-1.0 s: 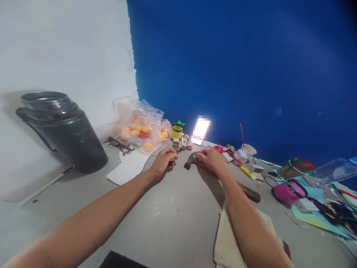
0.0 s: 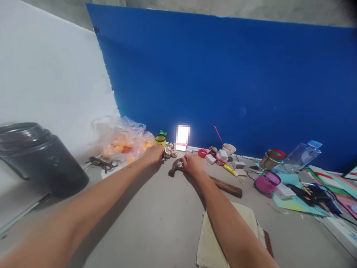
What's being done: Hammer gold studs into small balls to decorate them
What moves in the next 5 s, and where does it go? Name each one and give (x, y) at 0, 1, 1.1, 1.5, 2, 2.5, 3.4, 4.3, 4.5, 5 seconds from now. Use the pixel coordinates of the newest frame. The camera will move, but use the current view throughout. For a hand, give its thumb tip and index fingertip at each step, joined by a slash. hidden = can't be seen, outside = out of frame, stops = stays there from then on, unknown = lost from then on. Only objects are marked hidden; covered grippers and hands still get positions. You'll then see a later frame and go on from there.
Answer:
left hand: (163, 158)/(161, 159) (163, 156)/(161, 157) (163, 156)/(162, 156) (163, 156)/(162, 157) (163, 151)/(163, 153) (166, 165)/(164, 164) (165, 167)/(164, 162) (165, 171)/(165, 161) (165, 172)/(161, 164) (165, 174)/(165, 170)
right hand: (183, 158)/(185, 160) (182, 160)/(184, 163) (182, 160)/(184, 163) (182, 160)/(184, 163) (182, 160)/(183, 162) (162, 165)/(164, 165) (167, 161)/(171, 160) (165, 163)/(169, 163) (163, 164)/(167, 165) (160, 169)/(163, 170)

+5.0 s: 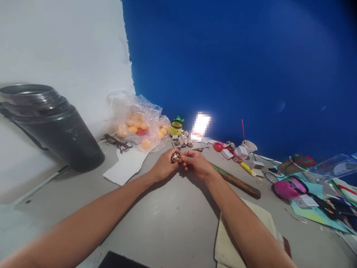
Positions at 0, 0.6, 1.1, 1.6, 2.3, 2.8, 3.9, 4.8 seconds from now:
claw hammer with wooden handle: (224, 174) (224, 174) (224, 174) (224, 174) (224, 174) (224, 174) (226, 174) (223, 162)
left hand: (181, 162)/(182, 158) (182, 163)/(181, 159) (181, 163)/(181, 160) (178, 163)/(178, 161) (181, 161)/(180, 154) (182, 160)/(181, 146) (182, 155)/(181, 148) (180, 161)/(181, 152)
right hand: (179, 157)/(181, 158) (178, 159)/(181, 160) (177, 159)/(180, 161) (176, 162)/(181, 164) (178, 159)/(181, 158) (181, 154)/(185, 156) (192, 155)/(189, 148) (192, 150)/(191, 149)

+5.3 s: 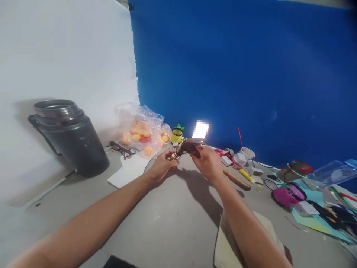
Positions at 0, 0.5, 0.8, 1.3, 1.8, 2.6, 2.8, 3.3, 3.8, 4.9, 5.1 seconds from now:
claw hammer with wooden handle: (225, 171) (227, 170) (228, 170) (223, 175) (224, 168) (227, 177) (224, 171) (227, 173) hidden (226, 182) (226, 182)
gold-studded ball: (173, 156) (177, 158) (175, 158) (172, 160) (174, 156) (175, 160) (174, 158) (176, 159) (173, 154) (184, 150) (184, 150)
small clear box of studs: (176, 147) (176, 147) (176, 147) (176, 147) (176, 147) (176, 147) (176, 147) (176, 147) (176, 147) (178, 149) (178, 161)
left hand: (181, 165)/(180, 155) (181, 165)/(181, 156) (176, 166)/(178, 154) (177, 165)/(177, 155) (179, 166)/(179, 154) (181, 164)/(181, 153) (182, 165)/(181, 155) (182, 164)/(181, 156) (177, 158)/(176, 151) (178, 155)/(176, 157) (178, 160)/(175, 162)

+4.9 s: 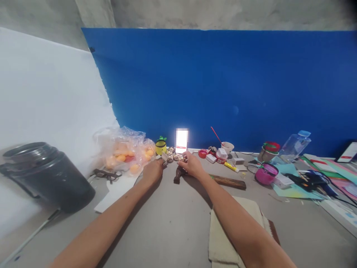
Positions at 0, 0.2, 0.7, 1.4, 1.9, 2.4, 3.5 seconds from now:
small clear box of studs: (163, 160) (165, 171) stops
left hand: (165, 165)/(163, 167) (164, 170)/(162, 173) (168, 150)/(166, 147) (157, 152)/(158, 155) (158, 156)/(163, 155) unknown

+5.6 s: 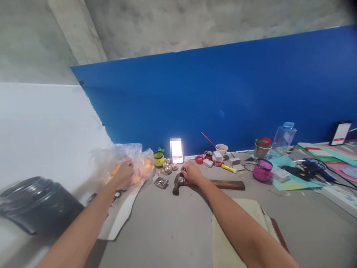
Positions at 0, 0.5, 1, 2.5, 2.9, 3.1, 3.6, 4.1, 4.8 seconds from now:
small orange ball: hidden hidden hidden (169, 208) (178, 208) (181, 209) (174, 204) hidden hidden
left hand: (136, 167)/(134, 168) (145, 160)/(142, 157) (122, 178)/(123, 175) (175, 203)/(172, 198) (178, 192)/(181, 209) (180, 193)/(182, 212) (173, 189)/(179, 196) unknown
right hand: (182, 170)/(181, 172) (182, 170)/(181, 172) (182, 170)/(180, 172) (197, 149)/(195, 159) (193, 181)/(194, 185) (191, 181)/(194, 186) (189, 181)/(195, 187) (185, 182)/(191, 182) (194, 164)/(197, 164)

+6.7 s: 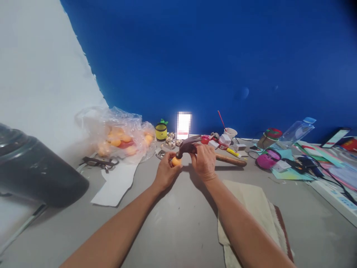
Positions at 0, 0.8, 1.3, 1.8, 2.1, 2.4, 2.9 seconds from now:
left hand: (180, 166)/(177, 156) (178, 168)/(176, 164) (162, 152)/(164, 155) (163, 153)/(162, 157) (162, 152)/(161, 155) (162, 150)/(161, 153) (162, 151)/(164, 154)
right hand: (190, 149)/(192, 147) (190, 156)/(191, 152) (188, 158)/(190, 155) stops

